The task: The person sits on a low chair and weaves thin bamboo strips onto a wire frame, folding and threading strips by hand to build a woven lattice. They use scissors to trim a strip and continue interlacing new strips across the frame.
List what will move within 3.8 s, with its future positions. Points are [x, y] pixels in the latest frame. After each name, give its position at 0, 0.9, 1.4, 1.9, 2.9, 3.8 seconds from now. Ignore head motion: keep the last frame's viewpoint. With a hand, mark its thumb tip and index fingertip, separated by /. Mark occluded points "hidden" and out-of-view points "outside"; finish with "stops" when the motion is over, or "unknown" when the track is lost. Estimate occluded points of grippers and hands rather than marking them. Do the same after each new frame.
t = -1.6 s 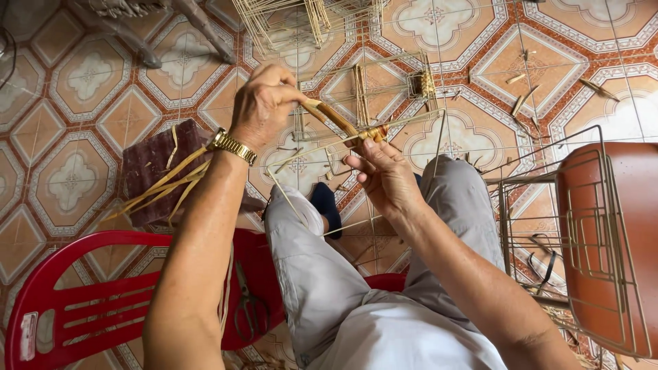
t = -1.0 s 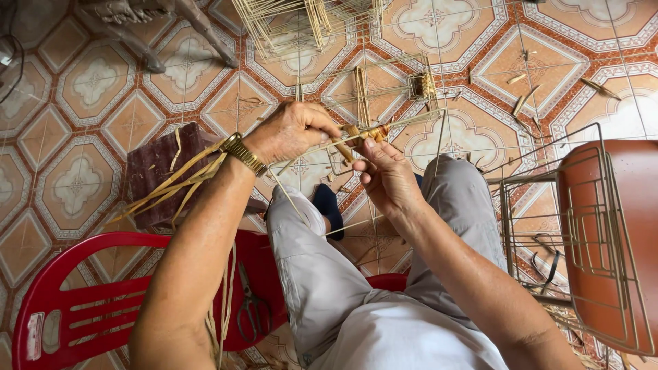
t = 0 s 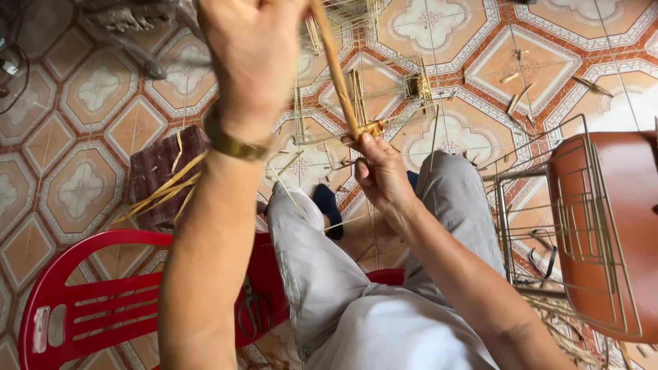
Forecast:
wide tan weaving strip: [337, 74] [311, 72] [332, 70] [313, 104] [337, 108] [394, 207]
left hand: outside [349, 105]/[348, 118] [338, 89]/[346, 54] [273, 68]/[278, 67] [334, 164]/[336, 141] [432, 264]/[423, 250]
right hand: [367, 139]/[359, 142] [377, 166]/[366, 170] [351, 151]/[356, 138] [356, 150]/[357, 140] [354, 142]/[357, 133] [354, 139]/[356, 138]

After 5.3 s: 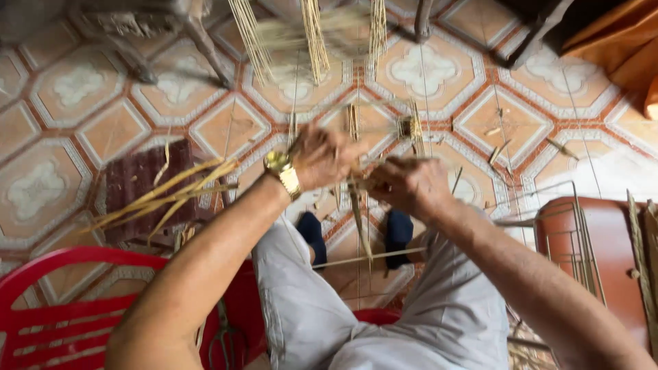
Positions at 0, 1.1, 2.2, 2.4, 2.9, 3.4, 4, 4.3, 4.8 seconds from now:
wide tan weaving strip: [358, 200] [321, 111] [366, 196] [356, 187] [343, 105] [341, 116] [348, 132] [354, 161] [356, 160]
left hand: [349, 153]/[355, 148] [296, 45]/[300, 33] [345, 189]/[353, 183] [388, 231]/[402, 231] [358, 66]/[349, 67] [319, 91]/[315, 90] [343, 138]/[336, 147] [346, 173]/[350, 175] [357, 181]/[345, 160]
right hand: [369, 184]/[381, 177] [355, 189]/[374, 178] [362, 186]/[374, 172] [365, 185]/[372, 169] [353, 183]/[370, 173] [354, 181]/[370, 175] [355, 179]/[371, 172] [355, 182]/[370, 172] [357, 173]/[378, 173]

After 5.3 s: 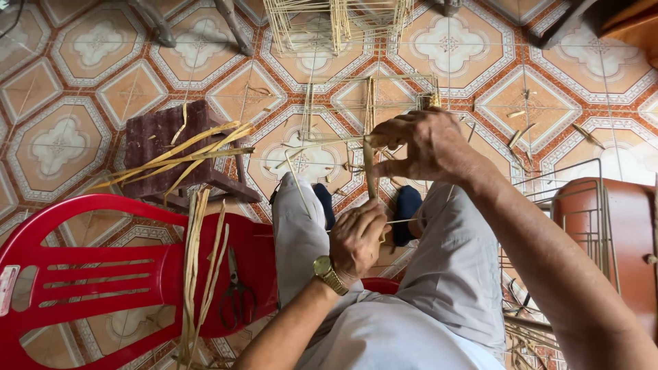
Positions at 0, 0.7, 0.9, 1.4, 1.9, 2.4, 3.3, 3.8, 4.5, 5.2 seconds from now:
wide tan weaving strip: [370, 175] [370, 180] [376, 182] [359, 124] [356, 85] [353, 134] [365, 137] [362, 82] [361, 111] [360, 133]
left hand: [383, 222]/[384, 213] [355, 144]/[364, 124] [367, 165]/[374, 159] [347, 120]/[357, 117] [345, 53]/[345, 47] [343, 131]/[345, 127] [363, 150]/[368, 149] [359, 49]/[352, 60] [354, 98]/[356, 98] [343, 156]/[358, 138]
right hand: [371, 163]/[375, 136] [364, 149]/[397, 142] [369, 148]/[401, 141] [363, 153]/[382, 142] [365, 148]/[385, 146] [365, 147]/[384, 144] [369, 145]/[375, 128] [360, 153]/[376, 148] [367, 145]/[376, 142] [369, 142]/[365, 112]

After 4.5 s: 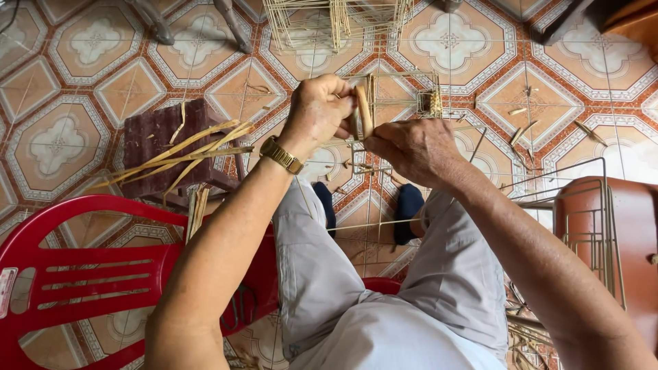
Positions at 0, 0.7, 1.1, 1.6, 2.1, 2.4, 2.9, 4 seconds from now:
wide tan weaving strip: [363, 111] [362, 133] [370, 171] [367, 172] [367, 173] [368, 156] [365, 154] [359, 141]
left hand: [355, 98]/[358, 97] [344, 157]/[359, 138] [384, 218]/[380, 215] [338, 191]/[333, 179] [352, 175]/[374, 159] [351, 168]/[357, 161] [361, 142]/[361, 146] [354, 119]/[355, 121]
right hand: [369, 145]/[378, 142] [371, 142]/[367, 111] [377, 140]/[375, 136] [369, 159]/[384, 148] [369, 160]/[388, 146] [402, 143]/[420, 95] [374, 175]/[387, 144] [363, 153]/[373, 139]

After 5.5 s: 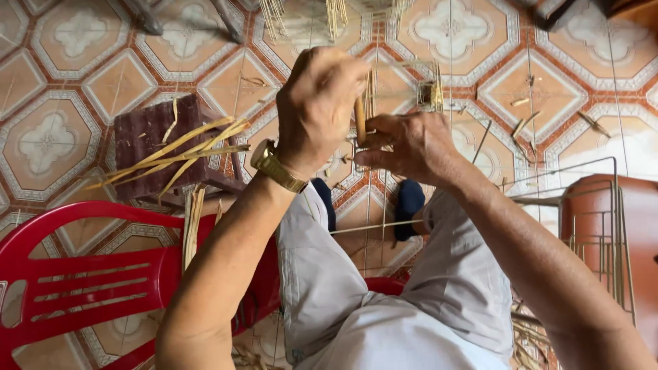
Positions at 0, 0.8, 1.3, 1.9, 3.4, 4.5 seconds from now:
wide tan weaving strip: [361, 121] [361, 126] [363, 125] [353, 138] [368, 137] [372, 136]
left hand: [362, 73]/[357, 66] [348, 120]/[353, 116] [354, 123]/[359, 120] [357, 151]/[338, 160] [347, 159]/[343, 156] [369, 135]/[365, 132]
right hand: [359, 162]/[371, 140] [362, 148]/[369, 134] [365, 147]/[376, 117] [360, 142]/[356, 127] [471, 121]/[454, 110] [395, 139]/[399, 129]

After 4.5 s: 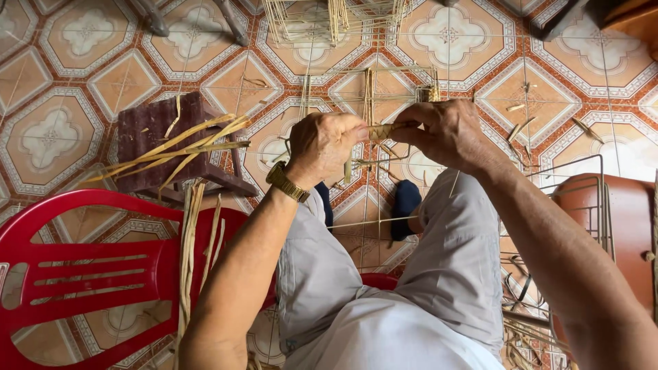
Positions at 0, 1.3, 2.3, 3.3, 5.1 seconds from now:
rectangular wire frame: [374, 173] [385, 171] [394, 176] [391, 167] hidden
wide tan weaving strip: [372, 134] [382, 131] [392, 149] [397, 131] hidden
dark metal scissors: hidden [223, 274] [289, 189] [283, 195] [243, 275]
left hand: [368, 131]/[365, 128] [233, 294]/[218, 273] [285, 217]/[300, 206] [278, 218]/[283, 208] [221, 255]/[216, 254]
right hand: [393, 135]/[398, 126] [364, 154]/[358, 153] [381, 180]/[375, 186] [382, 215]/[383, 214] unknown

